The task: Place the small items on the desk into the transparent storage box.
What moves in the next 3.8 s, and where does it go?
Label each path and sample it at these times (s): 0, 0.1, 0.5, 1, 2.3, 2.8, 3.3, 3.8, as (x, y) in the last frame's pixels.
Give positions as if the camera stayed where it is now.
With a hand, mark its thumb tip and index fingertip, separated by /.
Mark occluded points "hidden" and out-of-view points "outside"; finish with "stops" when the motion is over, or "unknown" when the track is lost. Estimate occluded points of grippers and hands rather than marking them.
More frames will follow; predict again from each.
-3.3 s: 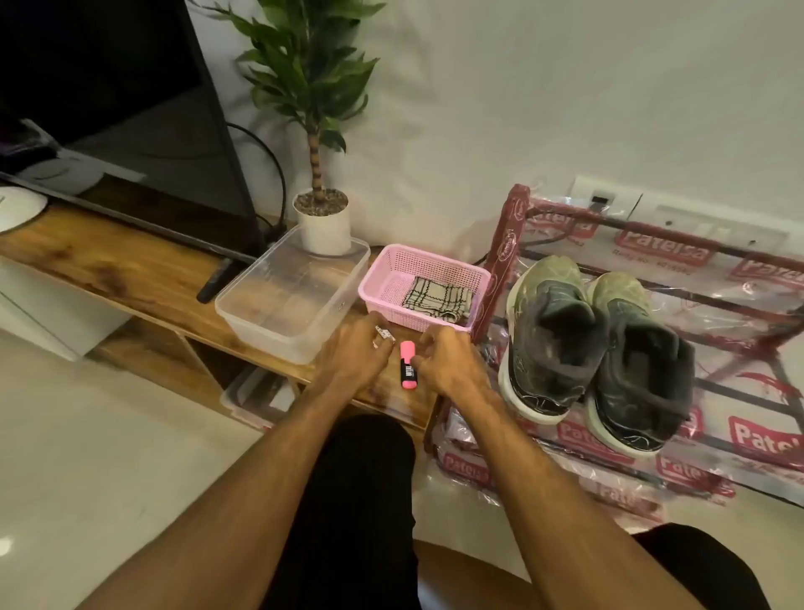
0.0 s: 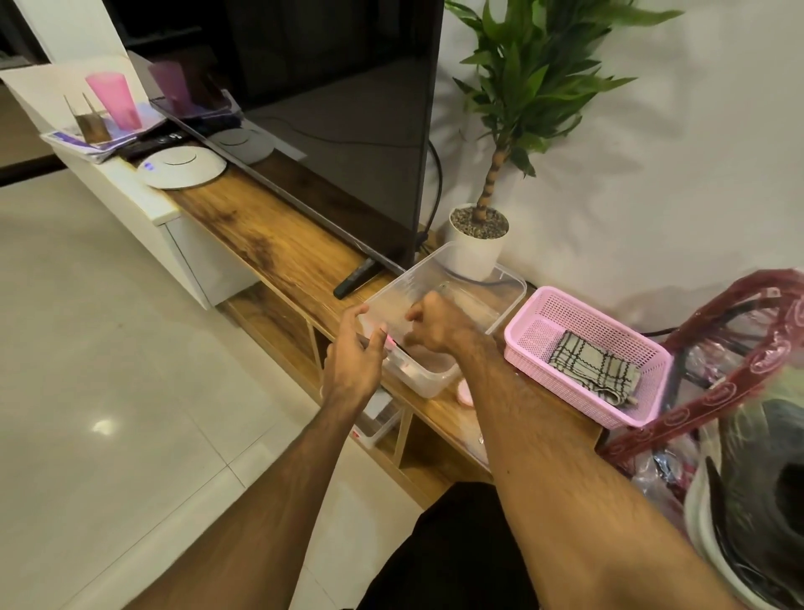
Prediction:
small white battery: hidden hidden (511, 410) (511, 410) (518, 395) (501, 390) (492, 388) (507, 368)
right hand: (405, 331)/(407, 318) (412, 323)/(417, 310) (506, 338)/(496, 338) (512, 410)/(512, 401) (524, 396)/(524, 388) (503, 408)/(503, 401) (527, 395)/(530, 388) (527, 402)/(528, 409)

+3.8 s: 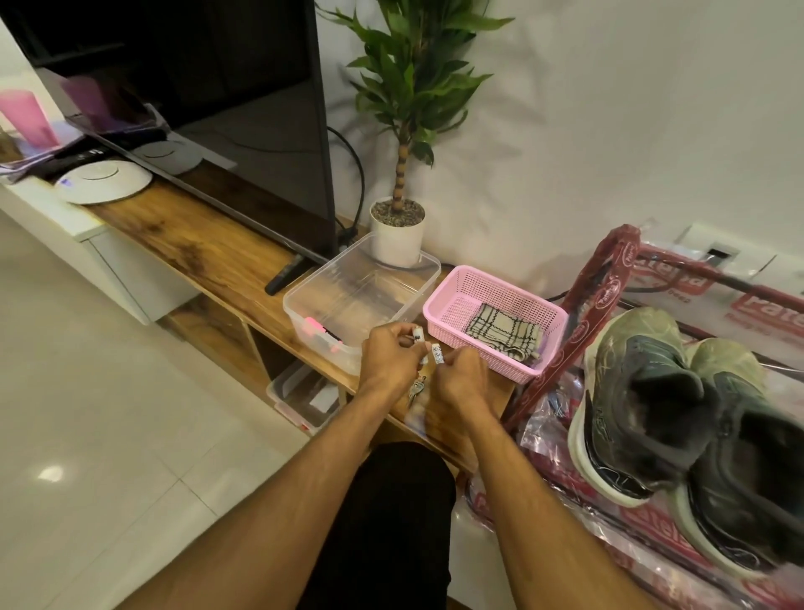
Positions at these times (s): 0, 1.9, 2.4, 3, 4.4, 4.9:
small white battery: (416, 335) hidden (332, 319) stops
small white battery: (437, 353) (350, 315) stops
small round pink container: (396, 365) (396, 365) (396, 365) (403, 367) (421, 347) (354, 288)
silver keys: (417, 389) (417, 389) (417, 389) (417, 389) (437, 380) (404, 295)
left hand: (428, 343)/(426, 333) (338, 294)/(334, 282) (413, 326)/(419, 323) (404, 377)/(412, 356) (440, 359)/(421, 334) (365, 304)/(349, 278)
right hand: (443, 365)/(440, 369) (363, 292)/(366, 285) (428, 322)/(423, 324) (431, 379)/(421, 379) (441, 369)/(441, 359) (409, 292)/(414, 278)

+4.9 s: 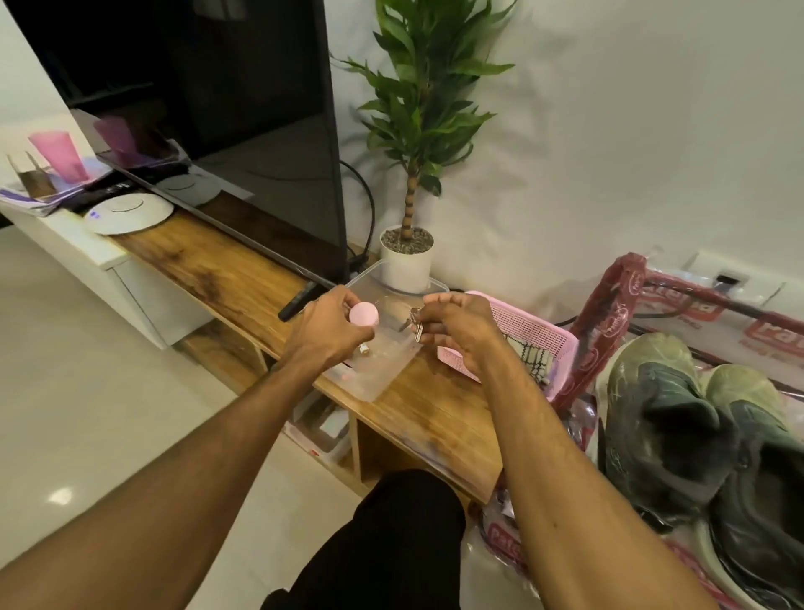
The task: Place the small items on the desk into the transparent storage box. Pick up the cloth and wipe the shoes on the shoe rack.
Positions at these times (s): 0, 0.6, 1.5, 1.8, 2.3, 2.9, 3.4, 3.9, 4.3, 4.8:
small round pink container: (364, 316) (367, 346) (375, 365) stops
silver keys: (413, 323) (379, 334) (384, 345) stops
checkered cloth: (530, 360) (530, 360) (530, 360) (530, 360) (530, 360) (530, 360) (503, 353) (494, 354) (497, 336) (501, 321)
left hand: (375, 331)/(359, 306) (363, 356)/(359, 330) (365, 369)/(369, 344) (359, 345)/(369, 328) (399, 326)/(402, 322) (461, 365)/(474, 350) (465, 344)/(472, 327) (471, 341)/(475, 324) (472, 349)/(475, 327) (485, 306)/(485, 302)
right hand: (418, 320)/(422, 306) (374, 326)/(367, 321) (385, 331)/(376, 328) (397, 320)/(386, 315) (426, 328)/(423, 325) (492, 370)/(488, 350) (501, 363)/(499, 352) (498, 366)/(499, 338) (504, 336)/(508, 324) (505, 307)/(513, 296)

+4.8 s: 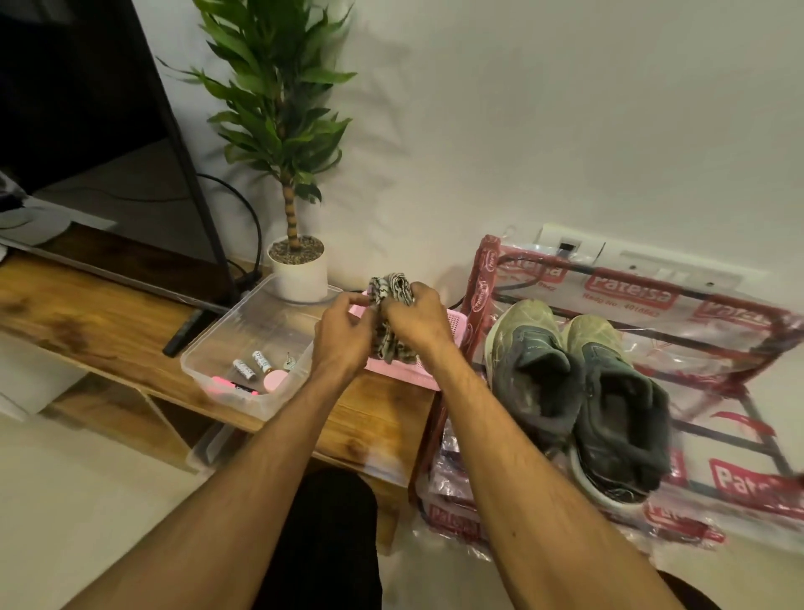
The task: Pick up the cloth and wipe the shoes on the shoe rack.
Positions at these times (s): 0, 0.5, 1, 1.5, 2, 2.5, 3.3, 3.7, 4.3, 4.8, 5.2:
checkered cloth: (392, 314) (484, 316) (703, 331) (719, 375) (720, 379) (792, 333) (586, 411) (567, 463) (561, 491) (571, 531) (585, 516)
gray-green sneaker: (613, 409) (613, 409) (613, 409) (611, 414) (622, 412) (684, 402) (538, 410) (519, 432) (507, 443) (509, 449) (516, 450)
left hand: (373, 303)/(372, 300) (454, 287)/(469, 296) (634, 365)/(652, 382) (677, 387)/(675, 407) (684, 406)/(675, 400) (740, 379)/(755, 375) (572, 424)/(597, 402) (540, 461)/(562, 436) (530, 473)/(549, 454) (529, 478)/(560, 471) (546, 480)/(566, 462)
right hand: (389, 301)/(398, 289) (471, 313)/(483, 298) (709, 328)/(760, 320) (724, 386)/(759, 356) (728, 389)/(756, 361) outside (610, 478)/(632, 397) (587, 526)/(606, 454) (573, 544)/(586, 474) (586, 600)/(596, 512) (590, 571)/(602, 491)

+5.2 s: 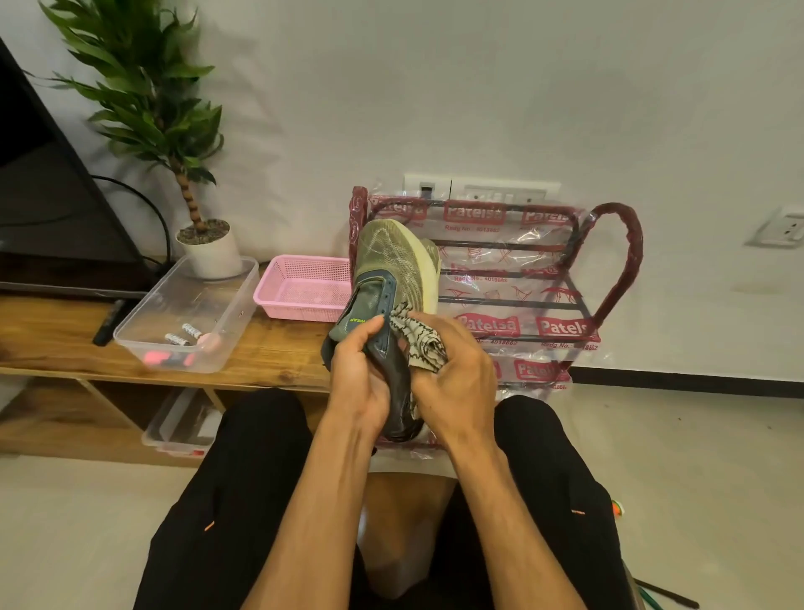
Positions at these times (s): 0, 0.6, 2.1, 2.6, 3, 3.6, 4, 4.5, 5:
checkered cloth: (418, 338) (421, 324) (424, 347) (440, 317) (414, 344) (421, 340) (418, 335) (414, 343) (413, 341)
gray-green sneaker: (384, 322) (387, 334) (390, 334) (389, 338) (380, 346) (375, 348) (372, 348) (374, 331) (378, 330)
left hand: (388, 320)/(403, 310) (368, 321)/(392, 312) (351, 306)/(394, 309) (396, 353)/(407, 324) (379, 348)/(393, 325) (369, 346)/(384, 324) (362, 348)/(374, 325) (380, 351)/(395, 327) (379, 357)/(390, 327)
right hand: (412, 356)/(410, 309) (423, 336)/(421, 295) (411, 349)/(416, 348) (437, 329)/(439, 293) (416, 358)/(409, 313) (418, 352)/(416, 317) (412, 347)/(413, 314) (411, 354)/(408, 321) (395, 332)/(405, 312)

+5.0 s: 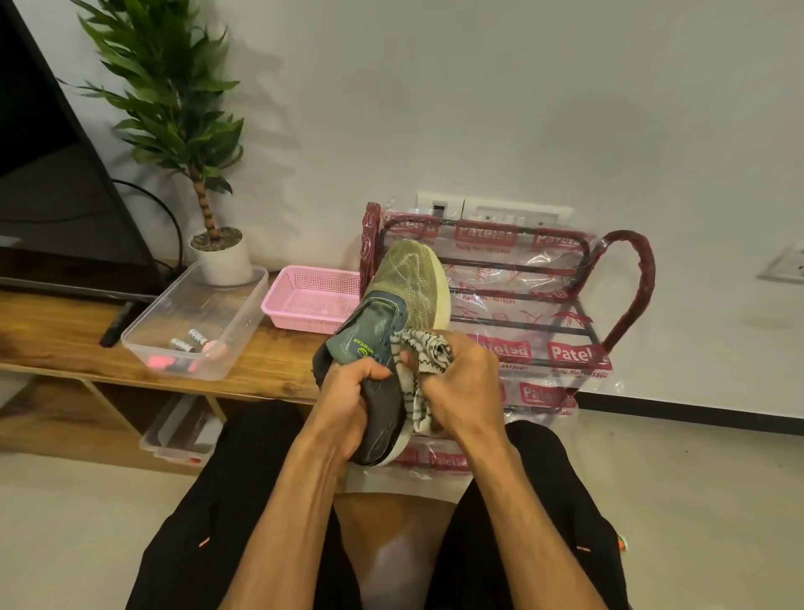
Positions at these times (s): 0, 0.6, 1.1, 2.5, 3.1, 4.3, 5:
checkered cloth: (421, 361) (435, 340) (420, 362) (432, 356) (426, 336) (432, 327) (416, 355)
gray-green sneaker: (386, 348) (386, 353) (381, 345) (378, 358) (378, 365) (373, 369) (391, 364)
left hand: (386, 375)/(398, 346) (393, 376)/(402, 348) (395, 378)/(409, 355) (374, 368)/(391, 347) (390, 376)/(398, 358) (390, 379)/(397, 359) (340, 338)/(394, 341)
right hand: (403, 351)/(414, 332) (436, 346)/(436, 339) (403, 345)/(417, 353) (409, 350)/(415, 331) (435, 339)/(433, 297) (427, 329)/(430, 311) (402, 348)/(411, 354)

